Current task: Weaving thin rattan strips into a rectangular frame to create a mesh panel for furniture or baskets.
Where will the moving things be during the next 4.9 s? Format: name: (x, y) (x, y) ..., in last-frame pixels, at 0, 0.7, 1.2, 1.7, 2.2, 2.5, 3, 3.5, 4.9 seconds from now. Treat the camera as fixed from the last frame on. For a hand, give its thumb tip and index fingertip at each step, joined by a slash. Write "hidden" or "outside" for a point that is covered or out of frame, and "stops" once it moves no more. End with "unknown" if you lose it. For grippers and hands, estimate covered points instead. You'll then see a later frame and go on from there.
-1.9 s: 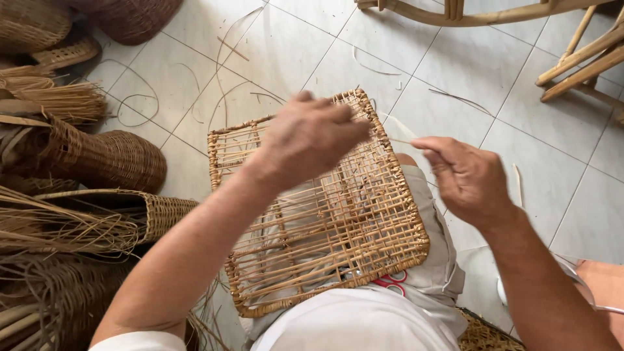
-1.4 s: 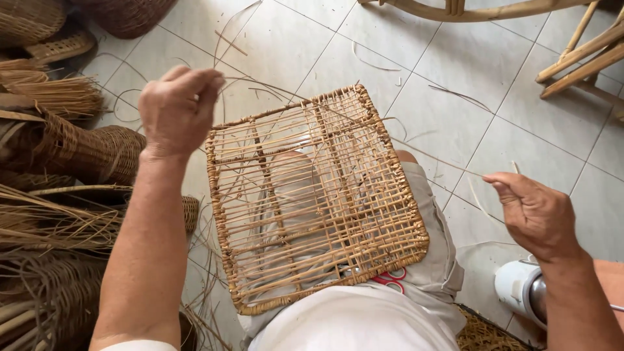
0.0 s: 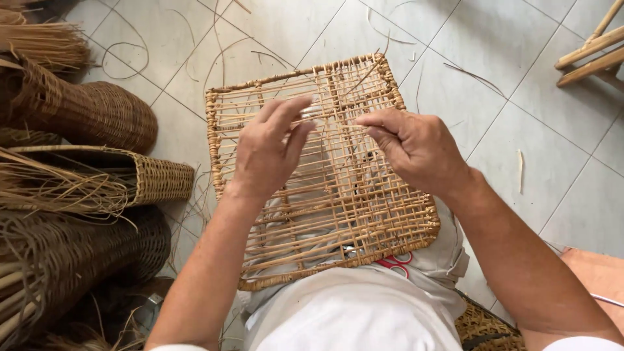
long thin rattan strip: (349, 124) (306, 133) (324, 149) (320, 150) (324, 155) (326, 163) (322, 159) (331, 158) (351, 176)
left hand: (314, 122)/(314, 100) (300, 160)/(296, 157) (303, 156)/(298, 150) (303, 150)/(296, 149) (300, 148)/(295, 148) (300, 150)/(295, 149) (298, 142)/(299, 133) (288, 142)/(291, 136) (381, 246)/(364, 252)
right hand: (373, 124)/(354, 117) (312, 128)/(309, 134) (335, 144)/(335, 149) (335, 144)/(335, 150) (346, 160)/(340, 155) (339, 169)/(339, 169) (336, 172)/(333, 169) (354, 169)/(345, 162) (352, 179)/(353, 186)

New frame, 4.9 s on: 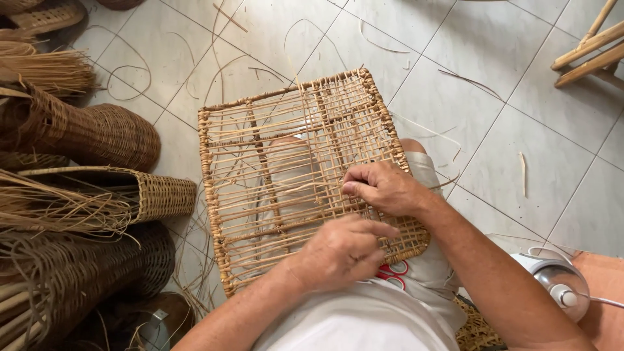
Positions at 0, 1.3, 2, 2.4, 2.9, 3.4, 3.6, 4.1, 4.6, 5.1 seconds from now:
long thin rattan strip: (347, 187) (382, 151) (365, 160) (344, 160) (335, 166) (324, 172) (319, 172) (314, 176) (319, 174) (320, 177)
left hand: (378, 257)/(361, 264) (229, 227)/(204, 169) (289, 166)/(290, 164) (296, 170)/(293, 170) (292, 167)/(292, 163) (290, 164)/(283, 162) (290, 164)/(283, 161) (293, 170)/(289, 163) (282, 152)/(279, 152) (281, 153)/(275, 153)
right hand: (349, 190)/(350, 196) (402, 173)/(386, 161) (380, 169)/(371, 169) (363, 167)/(348, 162) (355, 168)/(342, 165) (346, 173)/(342, 173) (340, 173)/(339, 173) (334, 182)/(322, 171) (351, 187)/(333, 176) (350, 196)/(336, 185)

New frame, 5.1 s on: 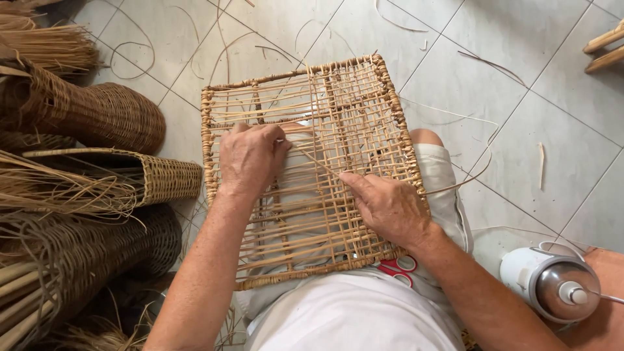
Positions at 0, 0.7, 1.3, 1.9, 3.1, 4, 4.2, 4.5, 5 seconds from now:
rectangular woven rattan panel: (312, 174) (315, 176) (313, 178) (311, 180) (350, 182) (353, 179) stops
long thin rattan strip: (327, 168) (323, 172) (322, 169) (334, 176) (368, 179) (357, 185) (354, 181) stops
left hand: (286, 142)/(280, 142) (292, 149)/(281, 143) (280, 135)/(278, 133) (280, 138)/(276, 136) (315, 140)/(305, 137) (319, 141)/(314, 135) stops
right hand: (358, 189)/(343, 176) (349, 188)/(335, 176) (356, 192)/(339, 176) (374, 202)/(360, 183) (423, 162)/(433, 127) (390, 213)/(373, 189) (386, 213)/(367, 184) (390, 214)/(370, 180) (380, 214)/(360, 182)

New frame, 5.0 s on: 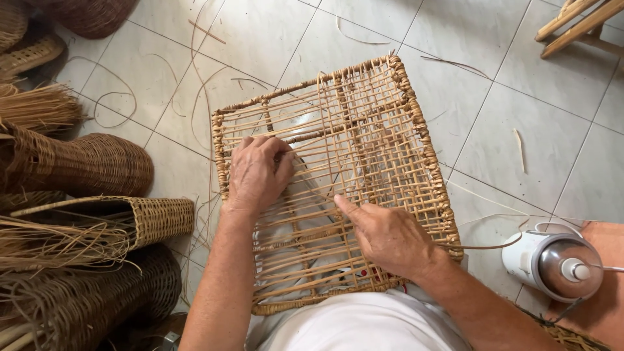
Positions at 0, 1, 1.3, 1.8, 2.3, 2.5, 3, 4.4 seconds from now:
long thin rattan strip: (328, 194) (334, 186) (335, 192) (336, 196) (344, 198) (344, 200) (338, 203) (341, 208)
left hand: (292, 159)/(288, 154) (272, 135)/(270, 135) (281, 145)/(272, 139) (276, 143)/(276, 134) (280, 146)/(275, 140) (282, 144)/(276, 138) (274, 143)/(274, 142) (275, 138)/(280, 132)
right hand: (360, 219)/(336, 192) (381, 214)/(362, 190) (376, 221)/(358, 198) (381, 235)/(361, 208) (395, 241)/(375, 214) (395, 245)/(376, 218) (383, 245)/(367, 216) (387, 250)/(372, 226)

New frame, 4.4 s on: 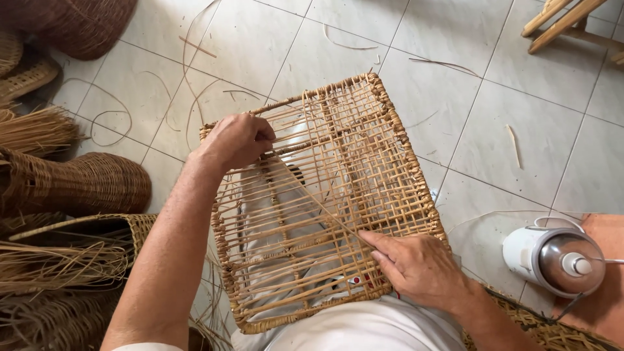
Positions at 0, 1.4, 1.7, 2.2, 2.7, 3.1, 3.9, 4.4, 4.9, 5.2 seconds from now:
left hand: (266, 148)/(270, 143) (270, 152)/(268, 152) (267, 158)/(266, 151) (267, 158)/(267, 149) (263, 149)/(264, 139) (263, 158)/(266, 143) (268, 145)/(263, 142) (268, 147)/(258, 143) (254, 152)/(258, 146) (251, 146)/(253, 146)
right hand: (380, 256)/(365, 231) (396, 264)/(376, 239) (391, 258)/(371, 232) (397, 264)/(376, 238) (389, 260)/(372, 233) (397, 265)/(378, 239) (391, 261)/(373, 236) stops

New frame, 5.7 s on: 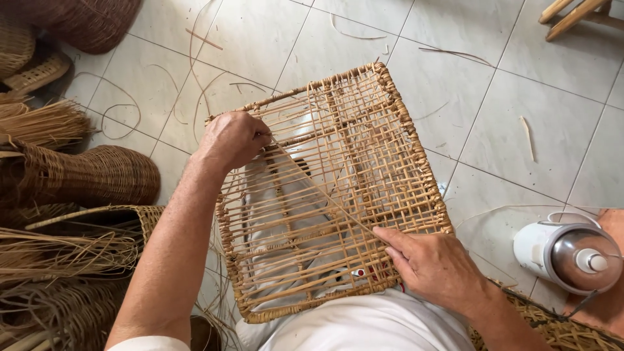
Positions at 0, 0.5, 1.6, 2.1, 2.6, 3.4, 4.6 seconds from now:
long thin rattan strip: (337, 205) (338, 206) (338, 205) (332, 211) (326, 208) (327, 183) (342, 233)
left hand: (265, 142)/(266, 137) (258, 136)/(266, 133) (261, 143)/(268, 137) (273, 133)/(268, 136) (264, 144)/(271, 138) (44, 10)/outside unknown
right hand: (396, 254)/(379, 227) (396, 254)/(378, 227) (397, 254)/(381, 227) (387, 253)/(370, 227) (375, 251)/(356, 224) (435, 241)/(414, 211) (601, 96)/(584, 34)

